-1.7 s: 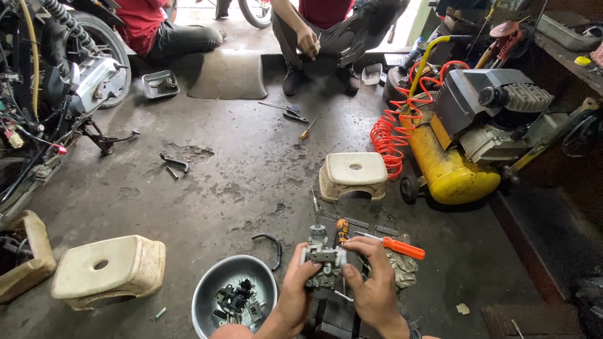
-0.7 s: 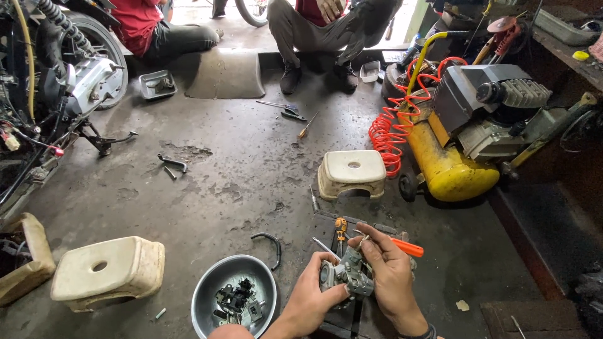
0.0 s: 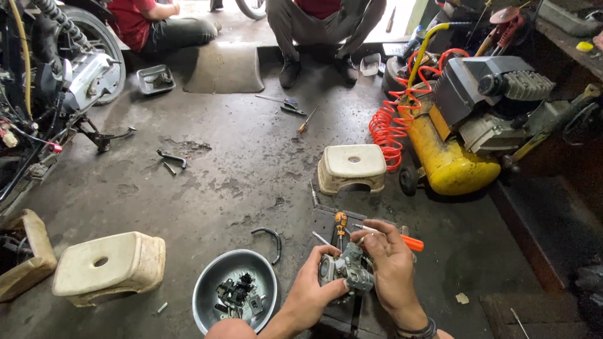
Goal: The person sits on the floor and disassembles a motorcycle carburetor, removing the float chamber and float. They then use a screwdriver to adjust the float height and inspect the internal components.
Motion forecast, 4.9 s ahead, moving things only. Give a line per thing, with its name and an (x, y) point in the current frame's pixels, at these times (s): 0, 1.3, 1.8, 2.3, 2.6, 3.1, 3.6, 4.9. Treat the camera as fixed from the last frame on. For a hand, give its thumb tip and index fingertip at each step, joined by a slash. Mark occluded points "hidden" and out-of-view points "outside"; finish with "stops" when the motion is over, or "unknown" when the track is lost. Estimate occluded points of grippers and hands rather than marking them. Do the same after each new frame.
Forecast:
grey metal carburetor: (348, 268) (302, 265) (318, 263) (318, 262) (318, 257) (306, 257) (301, 269) (291, 247)
left hand: (344, 283)/(339, 256) (283, 259)/(321, 238) (304, 258)/(325, 240) (303, 255)/(324, 239) (304, 250)/(323, 236) (290, 248)/(317, 237) (274, 256)/(322, 246) (266, 239)/(303, 235)
right hand: (368, 235)/(363, 225) (345, 290)/(346, 252) (333, 279)/(337, 270) (334, 274)/(339, 268) (330, 265)/(334, 262) (347, 264)/(354, 245) (341, 287)/(345, 250) (390, 217)/(389, 208)

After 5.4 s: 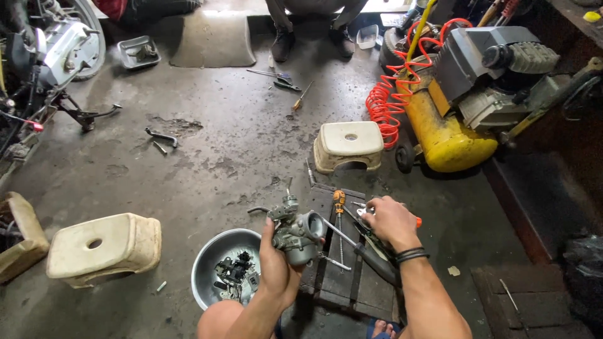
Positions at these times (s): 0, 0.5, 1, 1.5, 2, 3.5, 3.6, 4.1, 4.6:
grey metal carburetor: (296, 234) (298, 245) (303, 245) (305, 241) (304, 239) (323, 228) (325, 228) (330, 229) (341, 238)
small metal flange adapter: (365, 213) (396, 185) (417, 193) (420, 193) (420, 191) (433, 198) (433, 197) (414, 200) (373, 215)
left hand: (267, 219)/(306, 216) (267, 225)/(313, 221) (274, 224)/(313, 220) (279, 226)/(314, 222) (279, 224)/(309, 224) (341, 242)/(308, 222) (342, 243)/(311, 217) (343, 244)/(321, 212) (363, 245)/(346, 207)
right hand: (362, 213)/(368, 208) (411, 181)/(397, 178) (417, 188)/(407, 193) (423, 183)/(404, 189) (423, 183)/(406, 187) (421, 201)/(426, 188) (417, 201)/(423, 186) (403, 210)/(410, 187) (359, 228)/(365, 201)

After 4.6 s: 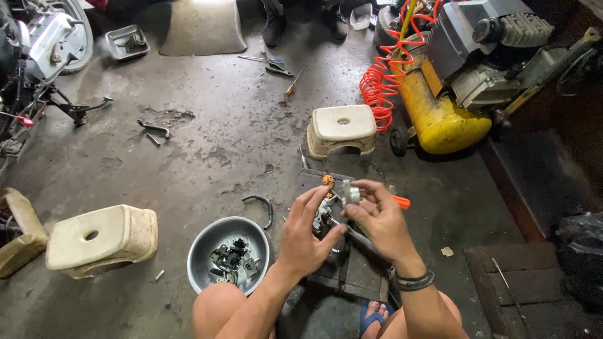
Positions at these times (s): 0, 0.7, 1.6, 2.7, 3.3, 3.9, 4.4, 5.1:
small metal flange adapter: (350, 194) (325, 217) (325, 218) (319, 209) (316, 212) (320, 208) (322, 210) (326, 204)
left hand: (345, 225)/(327, 188) (333, 233)/(330, 201) (334, 233)/(329, 206) (325, 223)/(325, 194) (322, 227)/(320, 199) (324, 219)/(323, 195) (328, 225)/(325, 203) (327, 215)/(331, 206)
right hand: (343, 209)/(349, 182) (334, 216)/(330, 209) (334, 207)/(331, 209) (331, 201)/(330, 200) (328, 194)/(327, 194) (328, 209)/(326, 194) (332, 200)/(328, 202) (334, 208)/(336, 206)

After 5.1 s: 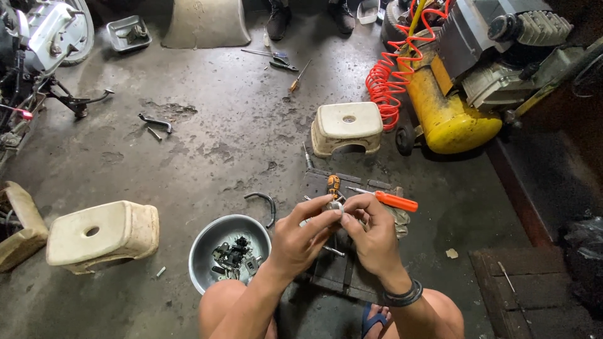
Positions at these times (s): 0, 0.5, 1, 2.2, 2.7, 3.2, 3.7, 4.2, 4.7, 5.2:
small metal flange adapter: (334, 209) (336, 209) (333, 212) (323, 213) (324, 210) (327, 216) (322, 217) (320, 217) (325, 217) (330, 222)
left hand: (336, 221)/(342, 212) (336, 219)/(343, 211) (342, 227)/(330, 199) (333, 229)/(328, 200) (330, 224)/(321, 193) (333, 233)/(323, 201) (330, 232)/(324, 204) (328, 231)/(320, 202) (330, 233)/(320, 196) (334, 237)/(331, 205)
right hand: (342, 213)/(345, 210) (351, 208)/(343, 211) (348, 214)/(360, 193) (333, 224)/(329, 212) (330, 219)/(335, 211) (333, 225)/(336, 214) (331, 227)/(330, 220) (329, 228)/(324, 221) (336, 233)/(352, 227) (335, 232)/(338, 208)

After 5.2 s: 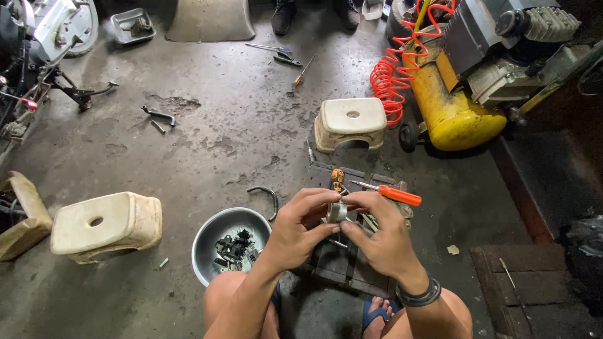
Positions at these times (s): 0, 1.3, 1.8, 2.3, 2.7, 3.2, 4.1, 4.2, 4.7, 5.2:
small metal flange adapter: (336, 212) (339, 217) (339, 217) (340, 239) (338, 253) (339, 262) (313, 282) (312, 276) (319, 271) (319, 271)
left hand: (340, 227)/(337, 195) (345, 230)/(342, 205) (342, 233)/(336, 204) (342, 253)/(339, 227) (340, 269)/(337, 241) (344, 278)/(337, 252) (316, 289)/(314, 276) (313, 282)/(312, 269) (318, 280)/(322, 269) (316, 280)/(318, 266)
right hand: (341, 221)/(344, 198) (350, 202)/(345, 208) (354, 211)/(344, 200) (342, 242)/(346, 225) (342, 247)/(345, 235) (347, 246)/(349, 241) (320, 283)/(320, 272) (319, 277)/(318, 271) (326, 263)/(329, 262) (345, 249)/(350, 242)

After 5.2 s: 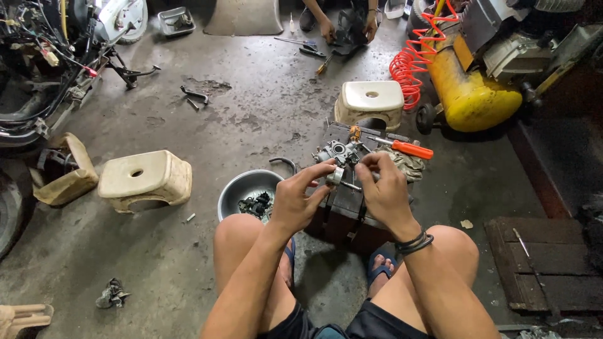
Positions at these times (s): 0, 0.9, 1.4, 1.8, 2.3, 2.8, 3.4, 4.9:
left hand: (332, 186)/(335, 167) (340, 190)/(337, 161) (340, 196)/(334, 161) (343, 200)/(334, 160) (341, 202)/(333, 167) (339, 198)/(331, 162) (343, 204)/(334, 167) (341, 203)/(334, 165)
right hand: (360, 164)/(364, 164) (343, 181)/(341, 172) (354, 172)/(343, 168) (344, 187)/(343, 169) (346, 187)/(345, 174) (348, 188)/(343, 169) (349, 186)/(344, 176) (349, 186)/(344, 174)

